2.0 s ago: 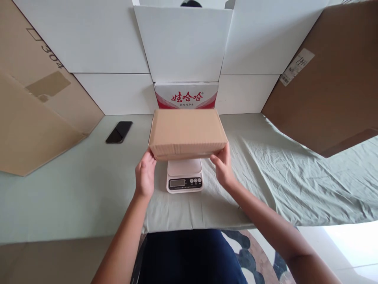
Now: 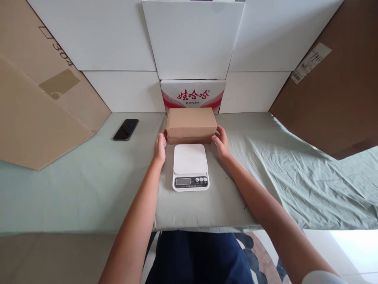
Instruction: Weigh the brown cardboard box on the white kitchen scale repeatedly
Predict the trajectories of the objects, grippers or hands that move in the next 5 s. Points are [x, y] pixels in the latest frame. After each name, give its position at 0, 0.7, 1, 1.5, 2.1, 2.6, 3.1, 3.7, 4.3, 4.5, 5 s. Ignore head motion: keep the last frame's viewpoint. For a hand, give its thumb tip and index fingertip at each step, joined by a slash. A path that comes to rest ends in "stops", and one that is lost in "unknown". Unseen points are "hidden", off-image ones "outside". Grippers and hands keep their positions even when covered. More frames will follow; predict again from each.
small brown cardboard box: [191, 125] [192, 125] [192, 125] [192, 136] [195, 146] stops
left hand: [158, 131]/[167, 128] [163, 132]/[171, 128] [164, 132]/[171, 128] [153, 169]/[160, 148] [158, 176]/[162, 155] [158, 175]/[162, 155] [154, 175]/[158, 154] [152, 172]/[157, 151] [154, 175]/[158, 153] [157, 173]/[162, 154] [159, 173]/[164, 154]
right hand: [212, 135]/[214, 126] [209, 136]/[207, 128] [207, 138]/[206, 128] [214, 155]/[220, 134] [217, 164]/[220, 145] [217, 163]/[219, 146] [221, 161]/[227, 142] [232, 159]/[232, 142] [236, 156]/[231, 144] [231, 160]/[225, 145] [218, 164]/[218, 150]

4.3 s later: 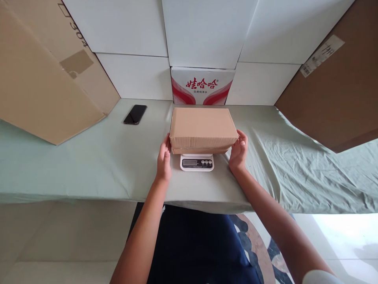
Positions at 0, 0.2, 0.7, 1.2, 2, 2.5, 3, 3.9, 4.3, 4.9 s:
small brown cardboard box: [203, 130] [203, 130] [202, 131] [202, 106] [198, 113] [198, 113] [201, 107] [201, 130] stops
left hand: [165, 152]/[168, 135] [168, 151]/[172, 136] [170, 151]/[173, 136] [171, 117]/[178, 115] [167, 116]/[174, 115] [175, 119]/[179, 118] [176, 121]/[180, 115] [170, 151]/[172, 135] [167, 151]/[165, 133] [170, 151]/[176, 137]
right hand: [241, 141]/[236, 132] [237, 144]/[231, 132] [224, 147]/[225, 135] [223, 120]/[221, 113] [219, 127]/[221, 117] [214, 129]/[214, 118] [213, 130]/[220, 114] [221, 153]/[226, 137] [237, 146]/[245, 134] [230, 146]/[226, 132]

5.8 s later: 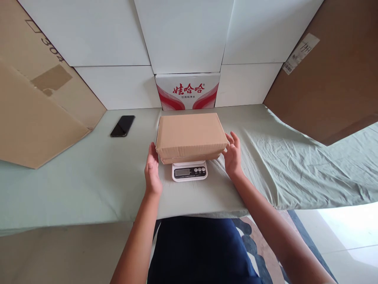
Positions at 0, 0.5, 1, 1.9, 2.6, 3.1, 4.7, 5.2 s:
small brown cardboard box: [191, 138] [191, 138] [191, 138] [191, 138] [191, 138] [189, 129] [187, 118] [185, 119]
left hand: [148, 163]/[153, 143] [148, 164]/[153, 144] [149, 163]/[154, 144] [149, 162]/[155, 144] [149, 163]/[156, 143] [151, 151]/[159, 133] [151, 123]/[158, 120] [158, 124]/[167, 123]
right hand: [230, 143]/[229, 133] [230, 143]/[229, 134] [231, 142]/[229, 134] [231, 141]/[227, 134] [232, 142]/[228, 134] [213, 138]/[214, 124] [208, 123]/[212, 115] [201, 128]/[202, 116]

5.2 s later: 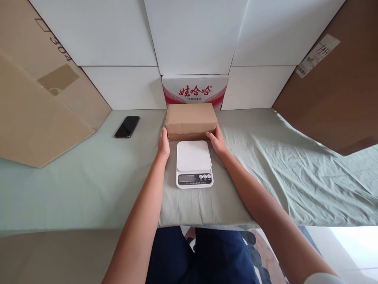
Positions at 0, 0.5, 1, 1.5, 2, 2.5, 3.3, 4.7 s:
small brown cardboard box: [191, 121] [193, 121] [196, 142] [196, 142] [195, 143] [195, 143] [195, 143] [190, 122]
left hand: [163, 126]/[171, 125] [162, 143]/[168, 133] [160, 168]/[166, 148] [160, 168]/[166, 148] [152, 168]/[155, 146] [154, 168]/[158, 145] [152, 167]/[159, 146] [158, 130]/[161, 125]
right hand: [207, 132]/[208, 119] [213, 145]/[218, 126] [219, 165]/[221, 144] [220, 166]/[222, 146] [228, 163]/[234, 142] [233, 157]/[235, 141] [237, 155]/[233, 140] [211, 133]/[214, 126]

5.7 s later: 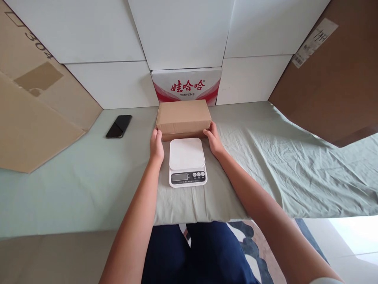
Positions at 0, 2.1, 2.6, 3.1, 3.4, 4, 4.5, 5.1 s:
small brown cardboard box: [184, 119] [182, 120] [182, 121] [188, 139] [188, 141] [188, 140] [188, 140] [185, 111]
left hand: [159, 129]/[163, 126] [149, 125]/[160, 123] [147, 151]/[159, 143] [153, 165]/[161, 150] [152, 167]/[160, 151] [152, 167]/[160, 152] [148, 166]/[155, 149] [146, 122]/[163, 119]
right hand: [204, 131]/[205, 121] [203, 130]/[203, 119] [204, 148]/[210, 126] [210, 161]/[214, 139] [210, 160]/[216, 139] [211, 159]/[217, 139] [219, 155]/[226, 134] [206, 123]/[214, 104]

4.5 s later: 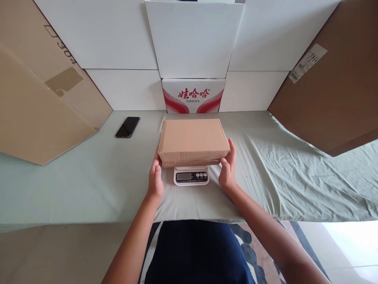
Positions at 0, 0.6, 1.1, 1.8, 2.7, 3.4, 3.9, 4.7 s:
small brown cardboard box: [194, 143] [191, 116] [190, 123] [189, 120] [195, 140] stops
left hand: [157, 164]/[162, 149] [156, 124]/[171, 122] [158, 126]/[170, 125] [157, 126]/[169, 124] [156, 173]/[169, 155] [156, 168]/[167, 153] [153, 168]/[161, 148] [154, 168]/[165, 152]
right hand: [221, 157]/[228, 139] [211, 128]/[218, 111] [206, 128]/[211, 114] [202, 132]/[206, 118] [219, 167]/[223, 146] [219, 161]/[221, 140] [223, 159]/[227, 137] [223, 157]/[224, 138]

